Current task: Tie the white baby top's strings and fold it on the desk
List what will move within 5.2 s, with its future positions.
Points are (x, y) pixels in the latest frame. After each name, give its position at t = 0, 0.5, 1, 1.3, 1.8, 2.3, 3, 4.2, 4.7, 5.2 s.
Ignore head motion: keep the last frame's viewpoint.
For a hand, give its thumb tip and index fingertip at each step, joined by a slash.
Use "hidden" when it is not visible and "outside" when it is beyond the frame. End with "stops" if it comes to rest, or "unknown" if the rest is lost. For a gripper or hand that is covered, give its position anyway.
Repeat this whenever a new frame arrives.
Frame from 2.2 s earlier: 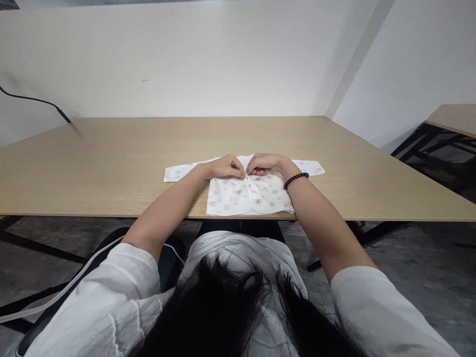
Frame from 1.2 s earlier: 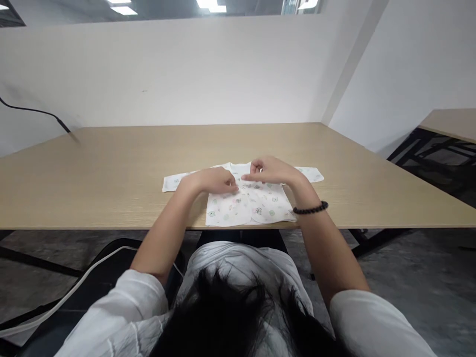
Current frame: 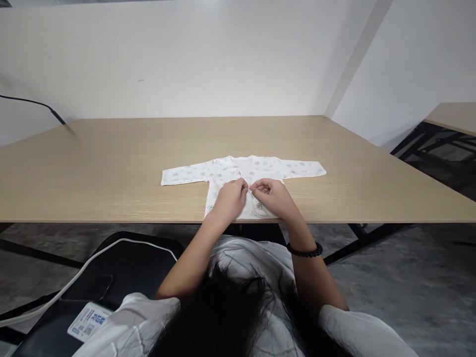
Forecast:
white patterned baby top: (248, 182) (247, 182) (247, 183) (248, 183) (247, 185) (246, 186) (248, 188) (244, 190) (242, 165) (244, 187)
left hand: (244, 189)/(248, 192) (243, 190)/(248, 192) (243, 191)/(249, 191) (242, 191)/(246, 194) (235, 218)/(235, 221) (248, 227)/(247, 215) (192, 167)/(184, 160) (184, 168)/(189, 175) (175, 174)/(178, 184) (207, 194)/(208, 182)
right hand: (253, 193)/(249, 192) (252, 193)/(248, 194) (254, 192)/(251, 193) (254, 189)/(252, 192) (258, 218)/(259, 216) (261, 208)/(258, 211) (295, 156)/(296, 150) (300, 162)/(292, 172) (308, 178)/(298, 183) (286, 188)/(283, 176)

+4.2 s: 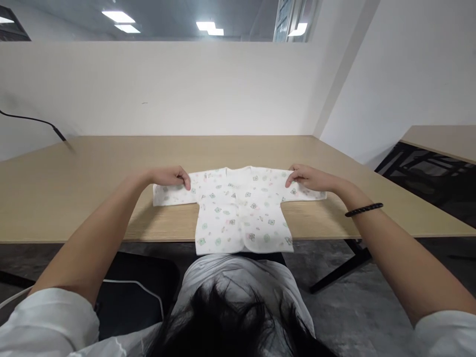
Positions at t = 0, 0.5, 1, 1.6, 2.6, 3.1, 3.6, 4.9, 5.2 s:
white patterned baby top: (242, 206) (240, 182) (241, 203) (240, 203) (242, 200) (238, 201) (239, 206) (239, 196) (239, 199)
left hand: (183, 185)/(188, 192) (175, 191)/(177, 201) (206, 211)/(206, 198) (163, 203)/(158, 205) (253, 217)/(248, 189) (222, 245)/(216, 211) (209, 239)/(221, 222) (211, 204)/(213, 198) (213, 207)/(216, 191)
right hand: (293, 180)/(286, 189) (301, 195)/(292, 200) (281, 204)/(278, 193) (321, 200)/(325, 200) (257, 208)/(254, 197) (258, 210)/(254, 204) (268, 244)/(262, 218) (269, 203)/(267, 193) (273, 207)/(263, 192)

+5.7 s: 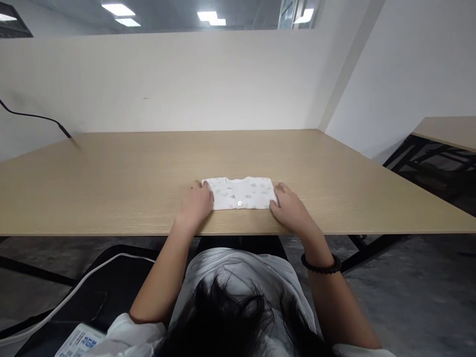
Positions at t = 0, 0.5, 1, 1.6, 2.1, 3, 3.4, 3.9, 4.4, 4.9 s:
left hand: (210, 192)/(207, 185) (229, 199)/(210, 188) (236, 198)/(222, 186) (237, 206)/(239, 189) (243, 213)/(237, 192) (205, 209)/(195, 196) (197, 205)/(195, 210) (198, 204)/(197, 202) (226, 195)/(224, 182) (232, 202)/(236, 195)
right hand: (274, 200)/(273, 188) (253, 205)/(259, 191) (238, 198)/(248, 184) (246, 200)/(239, 191) (243, 202)/(238, 192) (274, 199)/(276, 198) (274, 203)/(277, 210) (278, 204)/(279, 208) (249, 188)/(250, 182) (241, 198)/(235, 198)

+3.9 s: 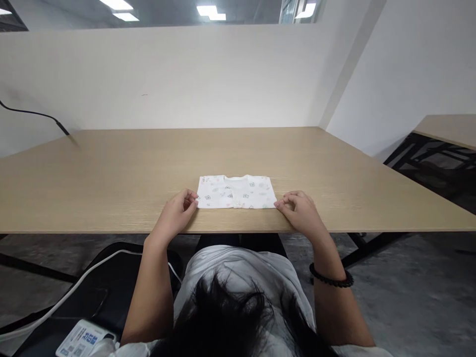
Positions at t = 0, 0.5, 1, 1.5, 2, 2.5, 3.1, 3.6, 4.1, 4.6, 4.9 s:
white patterned baby top: (236, 192) (236, 193) (237, 192) (236, 193) (236, 192) (236, 192) (236, 192) (237, 193) (238, 194) (235, 195) (236, 204)
left hand: (198, 202)/(197, 200) (226, 193)/(224, 180) (232, 200)/(237, 192) (233, 200)/(235, 193) (233, 200)/(237, 193) (233, 200)/(236, 193) (232, 200)/(236, 193) (232, 200)/(237, 192) (214, 195)/(214, 184) (211, 200)/(207, 194) (213, 203)/(198, 182)
right hand: (279, 202)/(280, 206) (249, 186)/(250, 180) (242, 195)/(235, 196) (241, 198)/(236, 193) (243, 198)/(236, 197) (245, 198)/(236, 196) (246, 199)/(236, 194) (259, 190)/(251, 182) (267, 186)/(265, 175) (263, 196)/(265, 191) (266, 207)/(270, 179)

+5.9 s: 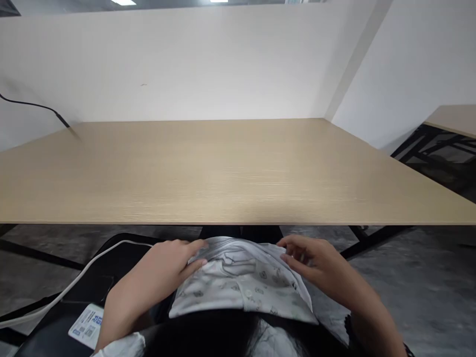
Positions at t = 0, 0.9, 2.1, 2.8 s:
white patterned baby top: (242, 293) (238, 288) (243, 274) (252, 264)
left hand: (206, 259)/(210, 252) (244, 262)/(226, 272) (253, 275)/(251, 273) (234, 257)/(244, 262)
right hand: (282, 257)/(275, 252) (253, 260)/(250, 263) (256, 269)/(255, 271) (263, 257)/(254, 253)

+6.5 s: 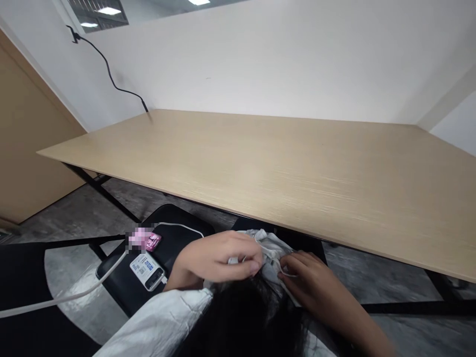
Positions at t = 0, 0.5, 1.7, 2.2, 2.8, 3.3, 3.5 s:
white patterned baby top: (266, 256) (275, 266) (288, 272) (264, 253) (299, 230) (296, 199) (297, 200)
left hand: (258, 268)/(249, 278) (246, 226)/(241, 233) (245, 215)/(243, 202) (244, 226)/(251, 229) (235, 174)/(224, 179) (256, 160)/(241, 149) (274, 183)/(261, 181)
right hand: (282, 275)/(281, 278) (319, 260)/(311, 254) outside (295, 265)/(286, 240) (447, 219)/outside (357, 172)/(366, 174) (346, 188)/(359, 199)

